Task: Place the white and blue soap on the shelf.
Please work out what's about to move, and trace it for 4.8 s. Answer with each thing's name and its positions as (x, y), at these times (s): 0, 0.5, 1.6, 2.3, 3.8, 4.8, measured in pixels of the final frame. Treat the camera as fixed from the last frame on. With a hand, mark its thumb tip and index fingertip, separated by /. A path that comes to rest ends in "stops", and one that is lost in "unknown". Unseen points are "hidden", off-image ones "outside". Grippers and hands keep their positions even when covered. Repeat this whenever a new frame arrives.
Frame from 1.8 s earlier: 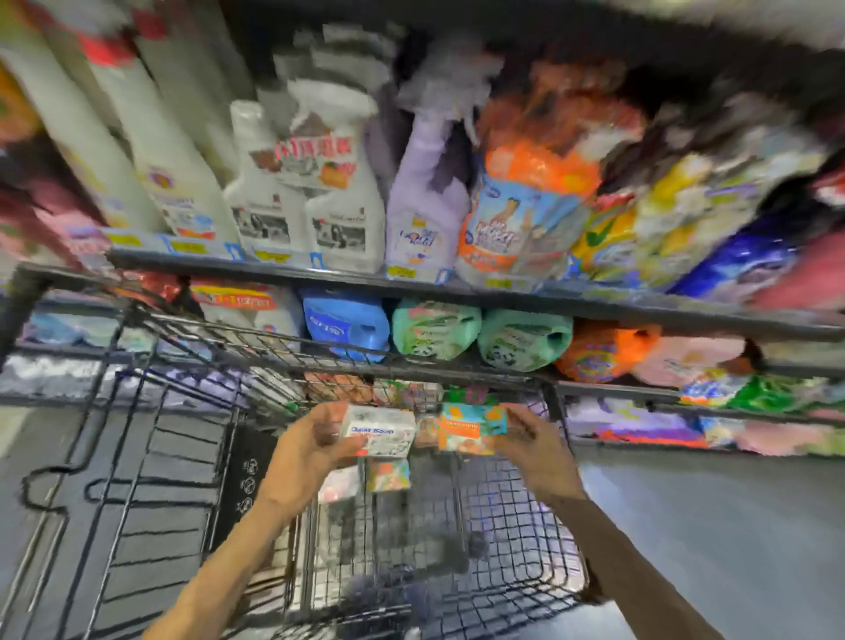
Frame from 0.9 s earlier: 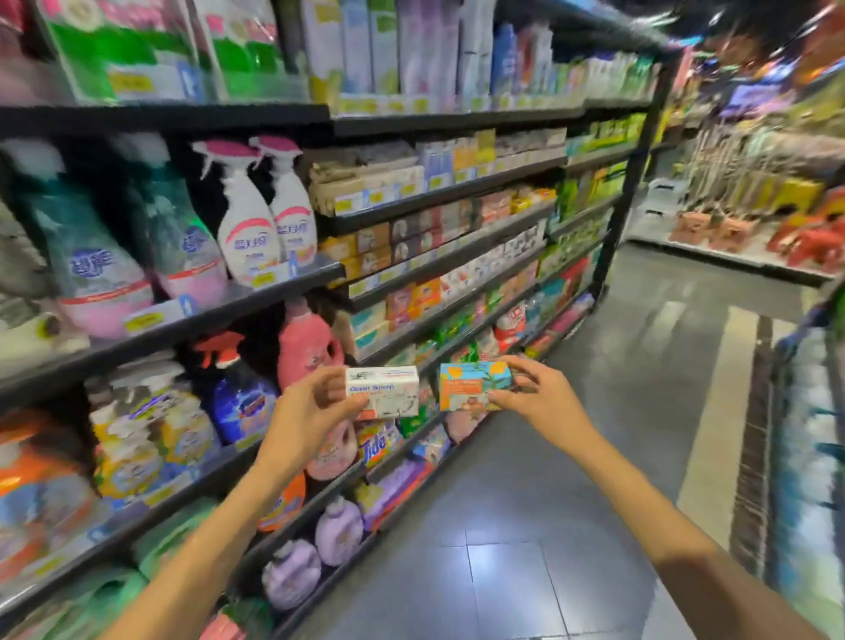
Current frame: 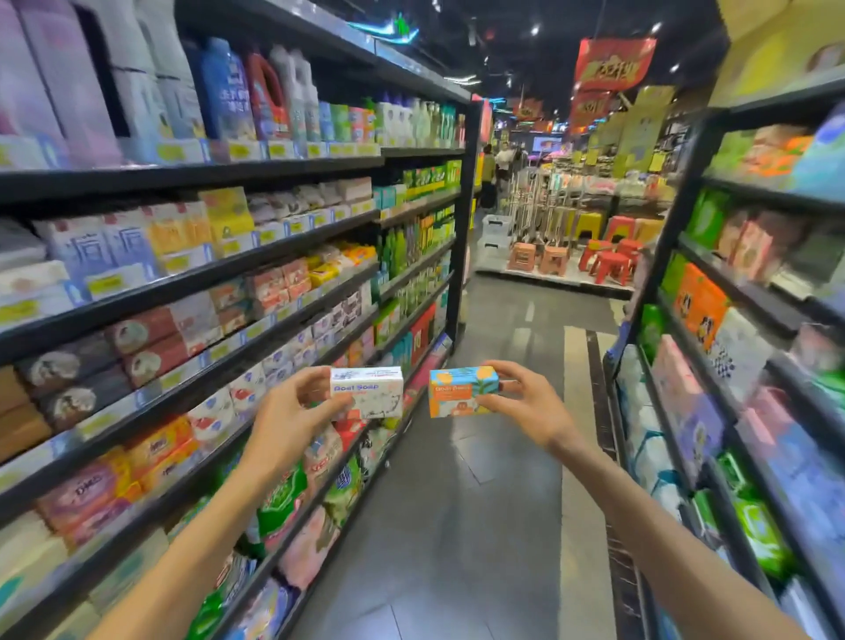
white Goat Soap box: (367, 393) (337, 320) (211, 330) stops
blue and orange soap box: (463, 391) (400, 314) (253, 306) (244, 320) (240, 329) (241, 322)
left hand: (350, 400)/(343, 376) (327, 323)/(318, 307) (206, 330)/(183, 335) (200, 339)/(191, 328) (192, 342)/(190, 332) (205, 335)/(193, 329)
right hand: (481, 400)/(482, 371) (413, 311)/(412, 294) (272, 288)/(264, 278) (265, 303)/(258, 292) (263, 312)/(253, 302) (254, 323)/(246, 322)

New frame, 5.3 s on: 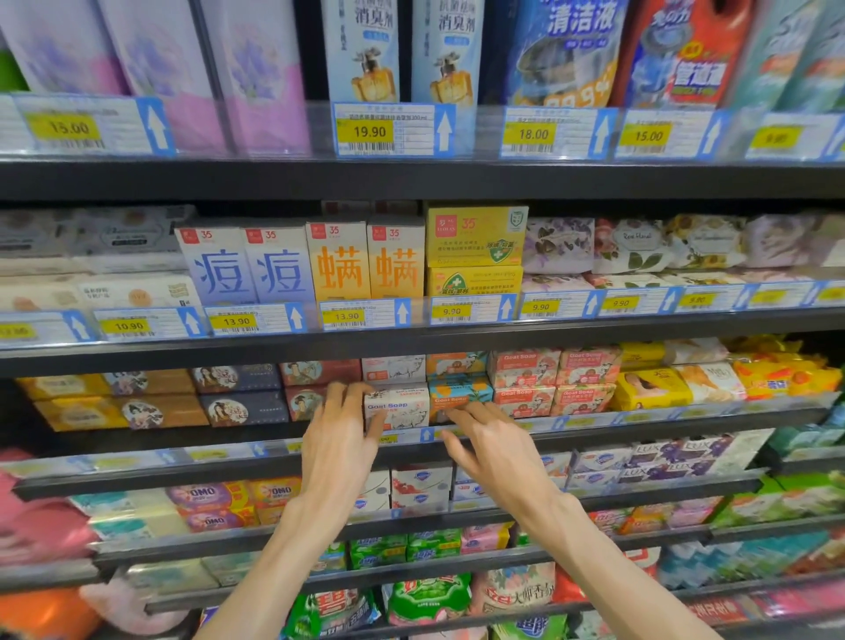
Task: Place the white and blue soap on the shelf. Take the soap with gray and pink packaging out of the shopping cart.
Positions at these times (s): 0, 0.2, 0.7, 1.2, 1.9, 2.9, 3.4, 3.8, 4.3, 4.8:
left hand: (380, 414)/(366, 392) (362, 441)/(343, 415) outside unknown
right hand: (446, 429)/(447, 412) (438, 435)/(435, 418) outside unknown

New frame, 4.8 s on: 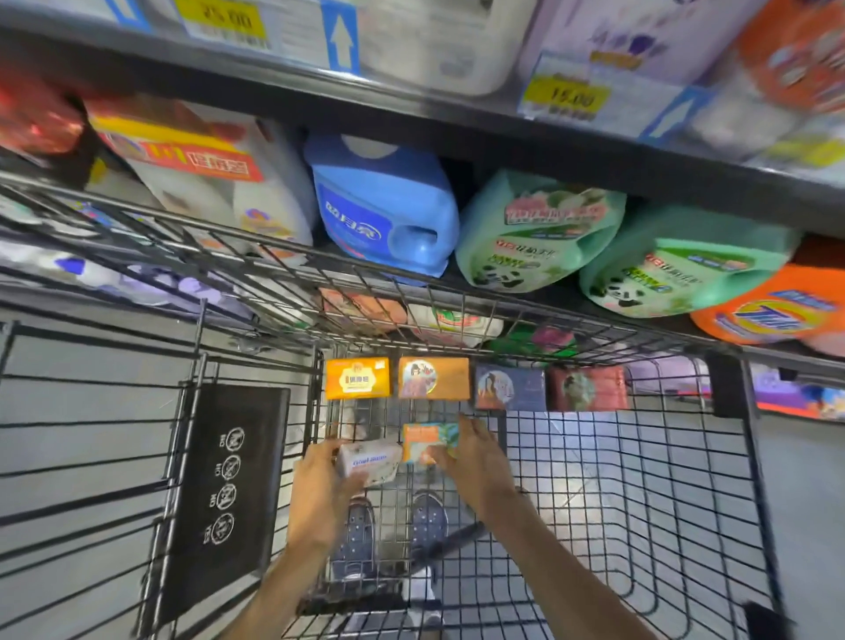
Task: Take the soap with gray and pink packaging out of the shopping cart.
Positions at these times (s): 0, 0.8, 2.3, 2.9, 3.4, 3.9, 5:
white Goat Soap box: (370, 462) (390, 469) hidden hidden hidden hidden hidden
blue and orange soap box: (430, 442) (473, 470) hidden hidden hidden hidden hidden
left hand: (363, 478)/(347, 446) (378, 493)/(370, 458) unknown
right hand: (432, 446)/(460, 414) (495, 487)/(501, 458) unknown

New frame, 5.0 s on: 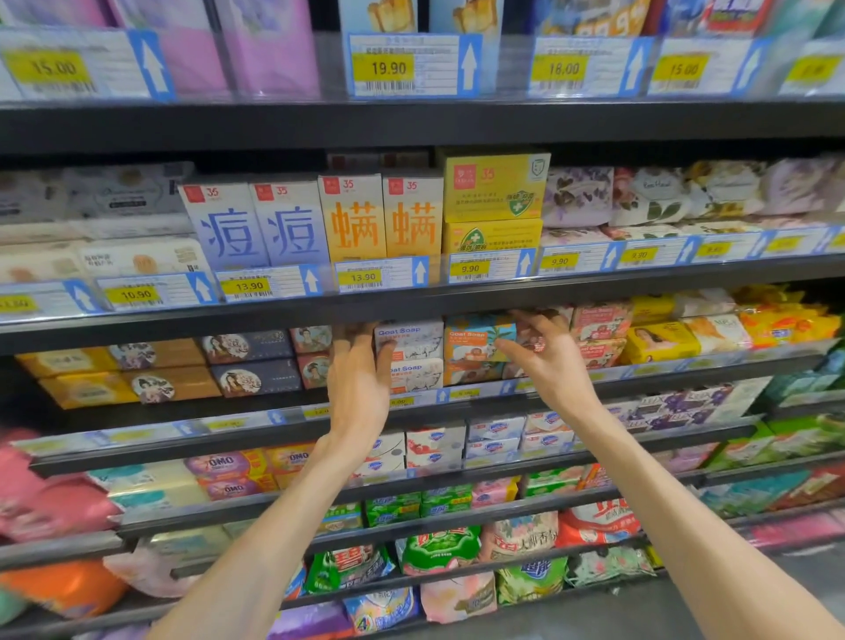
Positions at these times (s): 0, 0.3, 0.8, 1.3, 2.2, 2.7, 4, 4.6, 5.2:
left hand: (388, 342)/(376, 331) (385, 344)/(376, 327) (388, 344)/(376, 331) (379, 372)/(360, 339) outside unknown
right hand: (501, 341)/(514, 313) (498, 342)/(507, 311) (497, 337)/(504, 321) (450, 376)/(446, 353) outside unknown

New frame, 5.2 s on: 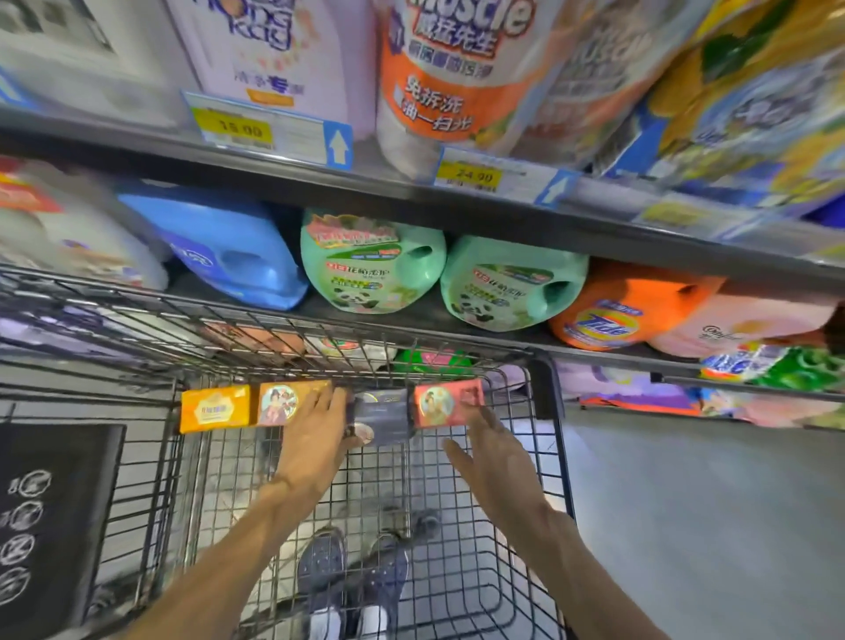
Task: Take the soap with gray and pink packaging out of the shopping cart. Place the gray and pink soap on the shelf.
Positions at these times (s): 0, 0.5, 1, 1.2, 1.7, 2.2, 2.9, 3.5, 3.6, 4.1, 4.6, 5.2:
gray soap box: (380, 417) (336, 461) (327, 467) (325, 460) (512, 523) hidden hidden hidden hidden hidden outside outside
pink soap box: (449, 402) (441, 404) (432, 414) (435, 425) (663, 485) hidden hidden hidden hidden outside outside outside
left hand: (368, 442)/(350, 403) (333, 478)/(309, 443) (325, 485)/(299, 444) (317, 490)/(304, 451) (456, 550)/(440, 437) unknown
right hand: (446, 441)/(456, 415) (428, 423)/(466, 399) (436, 429)/(439, 408) (446, 443)/(445, 411) (758, 580)/(776, 488) unknown

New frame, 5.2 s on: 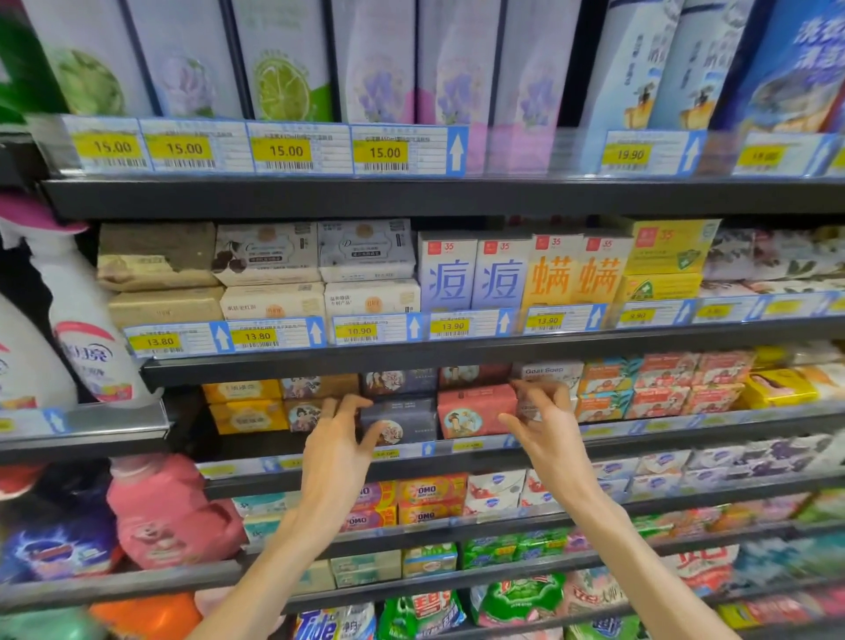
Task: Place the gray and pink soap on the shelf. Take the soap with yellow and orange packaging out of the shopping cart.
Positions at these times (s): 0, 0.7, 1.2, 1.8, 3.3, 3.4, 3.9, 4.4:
left hand: (382, 420)/(368, 404) (388, 420)/(372, 404) (391, 422)/(373, 404) (288, 545)/(272, 507) unknown
right hand: (504, 416)/(511, 387) (503, 421)/(505, 402) (504, 419)/(503, 401) (350, 528)/(335, 491) unknown

